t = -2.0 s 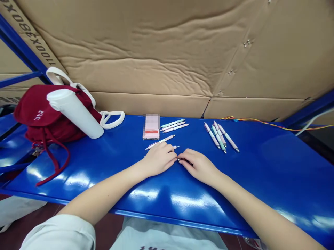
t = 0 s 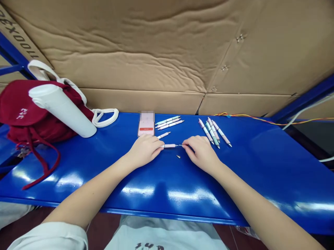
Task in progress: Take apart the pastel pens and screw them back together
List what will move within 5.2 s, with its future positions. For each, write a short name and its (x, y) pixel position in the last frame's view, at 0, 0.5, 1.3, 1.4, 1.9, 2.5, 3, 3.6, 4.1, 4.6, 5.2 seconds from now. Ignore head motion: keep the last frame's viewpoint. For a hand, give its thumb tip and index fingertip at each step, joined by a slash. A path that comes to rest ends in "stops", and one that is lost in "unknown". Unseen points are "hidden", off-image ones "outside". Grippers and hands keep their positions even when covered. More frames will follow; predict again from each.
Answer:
pink pastel pen: (166, 146) (167, 147) (166, 147) (166, 147) (167, 147) (168, 148) (169, 149) (169, 150) (168, 150) (162, 142) (159, 142)
small metal pen tip cone: (178, 156) (178, 156) (178, 156) (179, 155) (182, 146) (179, 148) (181, 149) (180, 149) (179, 151) hidden hidden
left hand: (162, 147)/(163, 146) (163, 148)/(164, 147) (163, 148)/(164, 147) (162, 148)/(163, 147) (163, 149)/(164, 147) (163, 150)/(165, 149) (164, 150)/(166, 149) (165, 151)/(167, 151) (165, 151)/(165, 151) (162, 144)/(159, 143) (159, 144)/(156, 142)
right hand: (185, 145)/(183, 147) (184, 146)/(182, 148) (178, 157)/(178, 153) (181, 156)/(180, 157) (184, 145)/(183, 144) (178, 149)/(181, 148) (178, 151)/(178, 147) (178, 152)/(178, 151) (180, 150)/(178, 150) (196, 136)/(198, 133) (207, 136)/(214, 136)

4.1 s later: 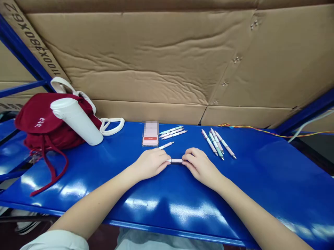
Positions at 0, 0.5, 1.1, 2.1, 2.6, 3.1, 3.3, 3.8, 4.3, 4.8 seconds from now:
pink pastel pen: (173, 160) (166, 152) (164, 152) (165, 149) stops
pink pastel pen: (209, 142) (209, 142) (209, 141) (177, 166) (174, 165) (173, 162) (171, 161) (172, 162) (172, 165) (176, 162)
left hand: (170, 161)/(170, 161) (166, 154)/(163, 153) (163, 154)/(160, 152) (173, 166)/(172, 166) (172, 166)/(170, 166) (170, 162)/(167, 163) (170, 162)/(168, 162) (171, 165)/(171, 163) stops
right hand: (185, 161)/(183, 161) (200, 147)/(202, 144) (211, 147)/(218, 147) (184, 167)/(186, 172) (185, 164)/(185, 170) (184, 162)/(182, 166) (183, 162)/(182, 166) (183, 166)/(184, 167) (184, 165)/(184, 168) (186, 163)/(186, 166)

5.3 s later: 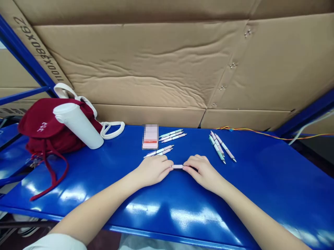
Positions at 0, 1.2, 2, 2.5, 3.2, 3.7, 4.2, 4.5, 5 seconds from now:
pink pastel pen: (174, 167) (172, 164) (166, 162) (171, 158) (166, 161) (170, 159) (171, 160) (172, 163) (169, 160)
small metal pen tip cone: hidden (188, 162) (184, 167) (177, 170) (182, 168) (186, 166) stops
left hand: (172, 168)/(171, 168) (170, 166)/(169, 165) (166, 164)/(163, 161) (174, 172)/(174, 172) (169, 163)/(165, 159) (168, 161)/(166, 159) (168, 162)/(167, 160) (169, 164)/(168, 163) (166, 163)/(167, 160)
right hand: (183, 166)/(183, 170) (189, 164)/(186, 162) (184, 168)/(183, 168) (176, 172)/(175, 173) (176, 173)/(175, 170) (195, 157)/(192, 157) (189, 162)/(187, 163) (185, 165)/(182, 164) (188, 165)/(186, 166)

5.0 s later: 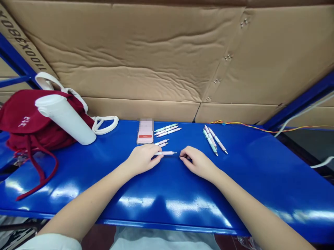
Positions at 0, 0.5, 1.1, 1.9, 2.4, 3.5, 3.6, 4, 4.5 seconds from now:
pink pastel pen: (164, 153) (165, 156) (166, 157) (167, 158) (168, 158) (169, 159) (166, 156) (159, 150) (160, 149)
mint green pastel pen: (210, 142) (210, 142) (210, 142) (210, 142) (210, 142) (210, 142) (210, 142) (210, 142) (205, 138)
left hand: (161, 156)/(161, 154) (162, 157)/(162, 156) (163, 158)/(166, 156) (164, 159)/(166, 158) (164, 160)/(166, 159) (166, 160)/(165, 159) (164, 158)/(162, 158) (159, 153)/(156, 149) (161, 154)/(158, 152)
right hand: (183, 157)/(181, 159) (180, 157)/(178, 159) (176, 158)/(175, 159) (177, 157)/(177, 162) (176, 161)/(175, 160) (177, 156)/(179, 163) (182, 152)/(184, 157) (205, 144)/(213, 150) (208, 144)/(213, 148)

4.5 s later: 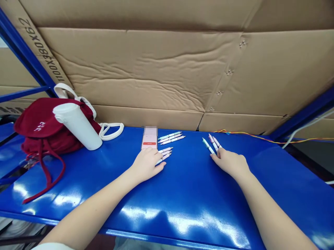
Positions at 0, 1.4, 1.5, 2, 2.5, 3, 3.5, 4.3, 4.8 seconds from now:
mint green pastel pen: (209, 147) (174, 172) (173, 170) (172, 170) (172, 169) (171, 169) (172, 168) (173, 163) (173, 163)
left hand: (165, 162)/(162, 160) (173, 174)/(169, 172) (173, 173)/(169, 171) (171, 172)/(168, 170) (171, 172)/(168, 171) (172, 171)/(168, 171) (171, 171)/(166, 173) (176, 174)/(173, 170) (176, 176)/(175, 175)
right hand: (213, 153)/(218, 158) (183, 176)/(185, 177) (183, 173)/(183, 176) (183, 171)/(182, 176) (183, 172)/(183, 176) (182, 173)/(182, 171) (187, 171)/(185, 172) (178, 176)/(176, 176) (186, 173)/(186, 175)

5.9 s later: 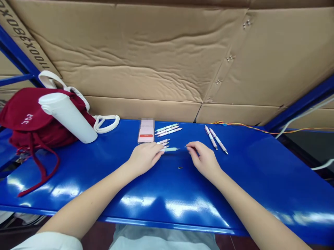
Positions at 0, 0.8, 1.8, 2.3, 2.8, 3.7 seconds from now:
small metal pen tip cone: (180, 167) (180, 167) (180, 167) (178, 179) (180, 175) (181, 161)
right hand: (189, 147)/(186, 148) (186, 151)/(182, 153) (182, 161)/(183, 146) (182, 179)/(178, 179) (179, 183)/(175, 170) (183, 160)/(181, 162)

